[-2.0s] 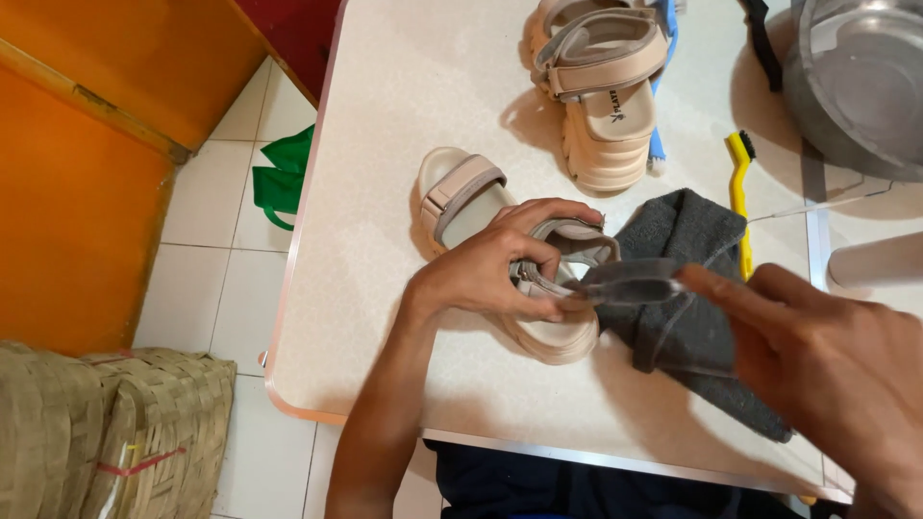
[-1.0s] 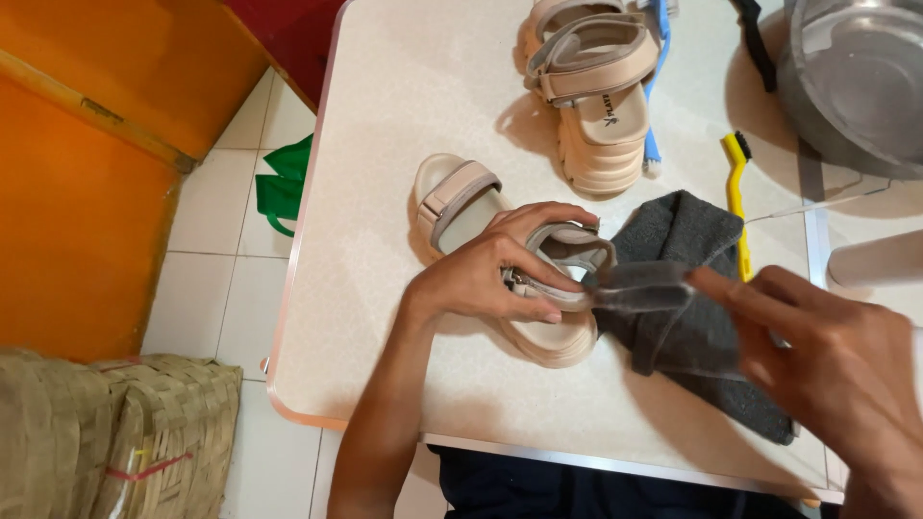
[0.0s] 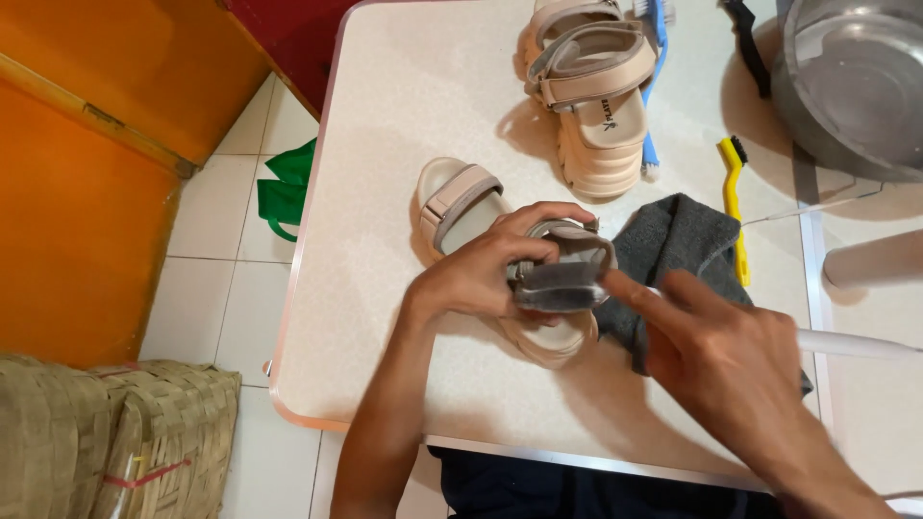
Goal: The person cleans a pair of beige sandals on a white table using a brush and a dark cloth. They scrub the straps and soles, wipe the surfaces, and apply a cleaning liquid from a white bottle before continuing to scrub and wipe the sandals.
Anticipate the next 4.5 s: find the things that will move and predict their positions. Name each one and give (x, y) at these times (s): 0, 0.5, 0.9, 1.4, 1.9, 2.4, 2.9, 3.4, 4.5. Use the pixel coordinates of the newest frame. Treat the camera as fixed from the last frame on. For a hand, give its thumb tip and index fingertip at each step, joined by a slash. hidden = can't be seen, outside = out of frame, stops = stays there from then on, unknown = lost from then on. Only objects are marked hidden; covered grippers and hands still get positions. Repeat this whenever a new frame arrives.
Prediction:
beige sandal: (506, 262) (510, 259) (506, 261) (508, 256) (511, 258) (513, 260) (541, 254) (541, 254) (533, 234)
grey brush with long white handle: (583, 288) (643, 280) (645, 286) (630, 282) (675, 269) (793, 272) (920, 285) (766, 260) (798, 315)
dark grey cloth: (684, 267) (684, 267) (684, 267) (684, 267) (684, 267) (684, 267) (701, 303) (708, 338) (624, 340)
left hand: (560, 314)/(568, 279) (565, 321)/(550, 299) (560, 319)/(549, 299) (562, 322)/(554, 301) (561, 322)/(550, 299) (564, 326)/(553, 293) (639, 373)/(683, 335) (609, 342)/(657, 346) (579, 281)/(567, 272)
right hand: (671, 308)/(614, 272) (714, 295)/(661, 266) (722, 298)/(664, 268) (715, 291)/(667, 259) (745, 287)/(694, 258) (817, 333)/(813, 277) (889, 335)/outside (772, 318)/(772, 281) (582, 266)/(586, 273)

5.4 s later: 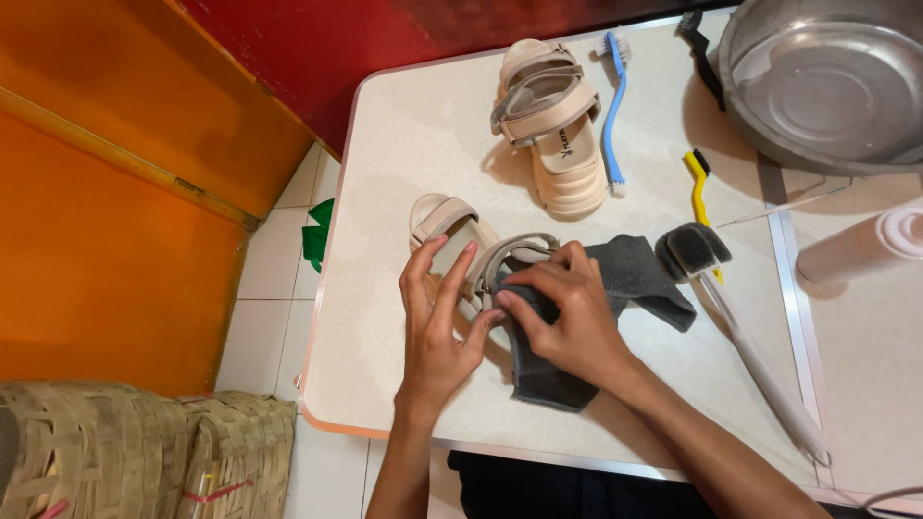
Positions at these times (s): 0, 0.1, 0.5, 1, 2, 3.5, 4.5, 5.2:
beige sandal: (479, 262) (481, 263) (478, 262) (480, 263) (487, 273) (483, 268) (495, 284) (495, 284)
dark grey cloth: (591, 317) (591, 317) (589, 310) (591, 311) (602, 316) (598, 314) (619, 307) (621, 332)
left hand: (506, 309)/(474, 246) (508, 309)/(477, 248) (508, 308)/(475, 253) (513, 312)/(499, 265) (518, 329)/(504, 295) (508, 327)/(507, 271) (496, 515)/(502, 488) (499, 502)/(489, 466)
right hand: (508, 289)/(507, 281) (505, 296)/(505, 291) (503, 295)/(504, 287) (516, 302)/(521, 293) (537, 311)/(538, 309) (505, 304)/(501, 302) (668, 319)/(674, 321) (701, 319)/(708, 271)

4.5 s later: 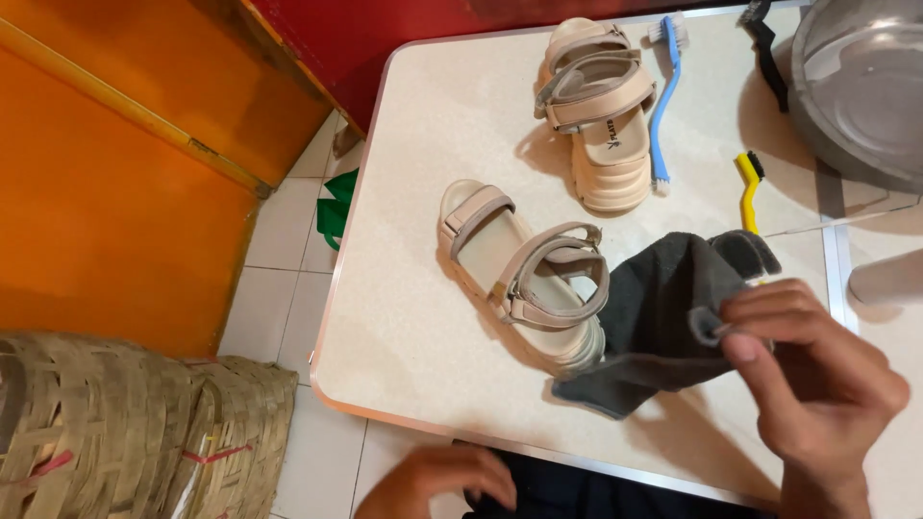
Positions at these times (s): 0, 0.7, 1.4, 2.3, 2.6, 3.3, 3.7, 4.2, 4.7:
beige sandal: (522, 277) (522, 277) (527, 282) (516, 272) (516, 272) (519, 271) (517, 272) (521, 279) (505, 287)
dark grey cloth: (663, 317) (653, 350) stops
white pump bottle: (888, 278) (888, 278) (888, 278) (624, 319) (620, 321) (627, 309) (856, 287) outside outside
left hand: outside/(516, 491) (500, 497)/(491, 459) (588, 312)/(595, 268) (565, 302)/(585, 258) (563, 302)/(587, 257) (561, 304)/(586, 256) (569, 310)/(568, 273) (577, 319)/(559, 308) (560, 331)/(544, 303)
right hand: (718, 336)/(724, 338) (739, 335)/(751, 285) (858, 280)/outside (600, 325)/(593, 272) (592, 326)/(578, 275) (600, 319)/(595, 262) (804, 276)/outside (883, 273)/outside (775, 315)/(789, 262)

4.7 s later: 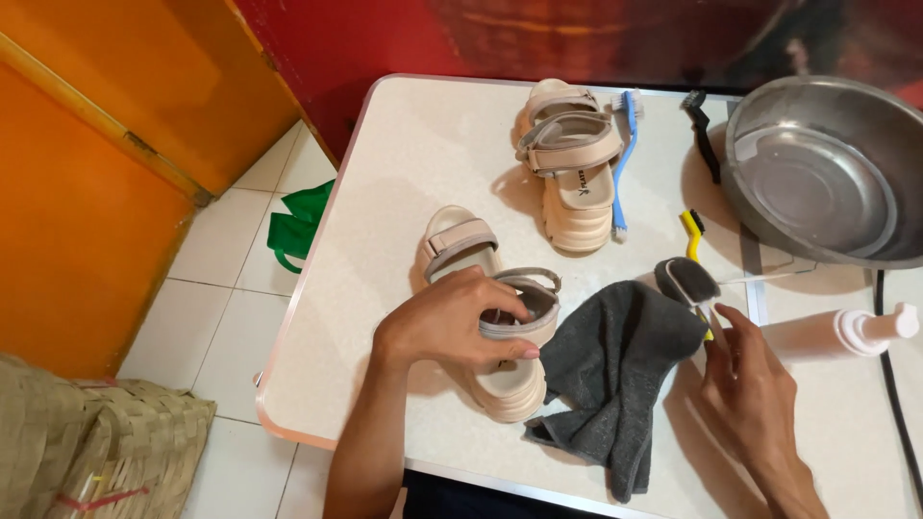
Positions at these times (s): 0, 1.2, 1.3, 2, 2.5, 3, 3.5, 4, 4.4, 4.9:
beige sandal: (487, 310) (465, 303) (464, 306) (480, 301) (523, 306) (523, 306) (523, 306) (512, 302) (501, 291) (499, 291)
grey brush with long white handle: (698, 303) (565, 297) (589, 286) (686, 263) (759, 249) (780, 255) (759, 256) (660, 271) (630, 284) (639, 276)
dark grey cloth: (614, 375) (614, 375) (614, 375) (614, 375) (626, 364) (658, 360) (679, 417) (640, 416) stops
left hand: (537, 355)/(518, 329) (525, 342)/(547, 300) (524, 324)/(548, 293) (534, 315)/(550, 278) (591, 354)/(608, 338) (623, 344)/(631, 324) (708, 367)/(677, 331) (567, 319)/(554, 310) (561, 335)/(540, 333) (560, 346)/(531, 346)
right hand: (710, 351)/(722, 304) (548, 326)/(565, 269) (568, 300)/(590, 241) (675, 266)/(688, 236) (738, 249)/(763, 219) (754, 251)/(782, 222) (729, 261)/(761, 224) (657, 276)/(631, 260) (614, 293)/(581, 286) (639, 294)/(606, 276)

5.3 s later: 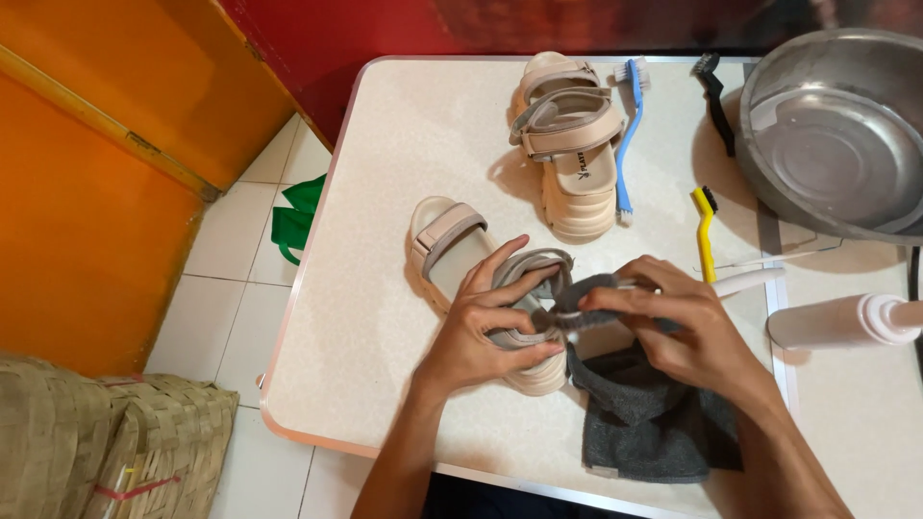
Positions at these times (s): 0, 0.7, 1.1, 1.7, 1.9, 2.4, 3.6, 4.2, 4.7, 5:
grey brush with long white handle: (617, 297) (613, 298) (611, 294) (610, 302) (620, 300) (614, 302) (631, 283) (631, 281) (626, 304) (622, 298)
left hand: (561, 347)/(532, 348) (552, 355)/(524, 352) (553, 353)/(529, 356) (557, 355)/(525, 356) (557, 360)/(528, 360) (557, 364)/(525, 360) stops
right hand: (618, 300)/(586, 296) (612, 310)/(588, 294) (625, 302)/(584, 295) (627, 311)/(583, 298) (625, 309)/(589, 299) (623, 317)/(568, 290) (627, 296)/(610, 267) (636, 306)/(624, 270) (624, 323)/(608, 294) (618, 321)/(610, 287)

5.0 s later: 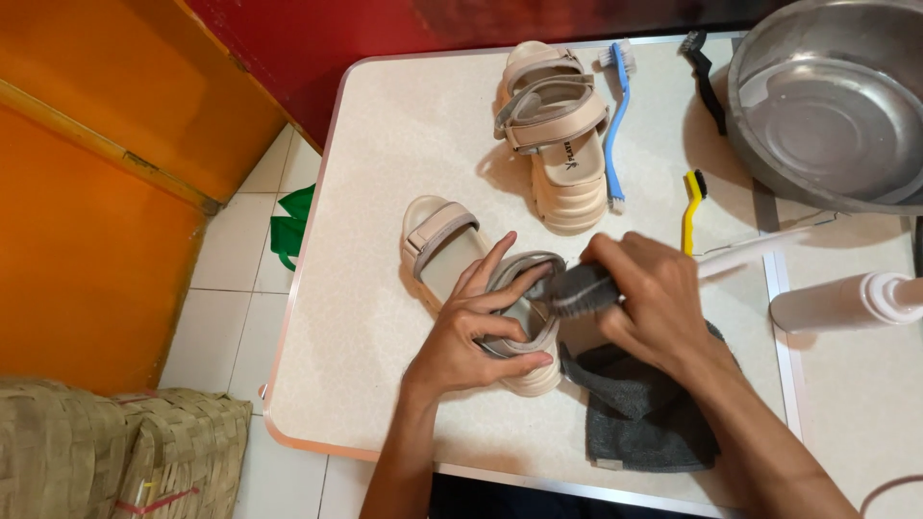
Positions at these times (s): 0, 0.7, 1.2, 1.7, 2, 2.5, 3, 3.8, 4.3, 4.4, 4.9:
grey brush with long white handle: (609, 285) (595, 307) (606, 272) (602, 300) (621, 283) (598, 296) (595, 321) (613, 297) (613, 306) (581, 321) (602, 299)
left hand: (550, 359)/(514, 357) (549, 359)/(518, 357) (551, 358)/(516, 357) (551, 361)/(519, 357) (551, 360)/(513, 359) (549, 356)/(513, 356) (509, 336)/(478, 348) (498, 326)/(489, 343) (493, 327)/(469, 344) stops
right hand: (606, 309)/(596, 276) (602, 317)/(586, 283) (611, 296)/(604, 263) (596, 314)/(588, 280) (622, 309)/(609, 270) (595, 322)/(592, 269) (597, 322)/(564, 298) (626, 322)/(612, 282) (618, 339)/(595, 286) (603, 339)/(579, 298) (608, 319)/(592, 288)

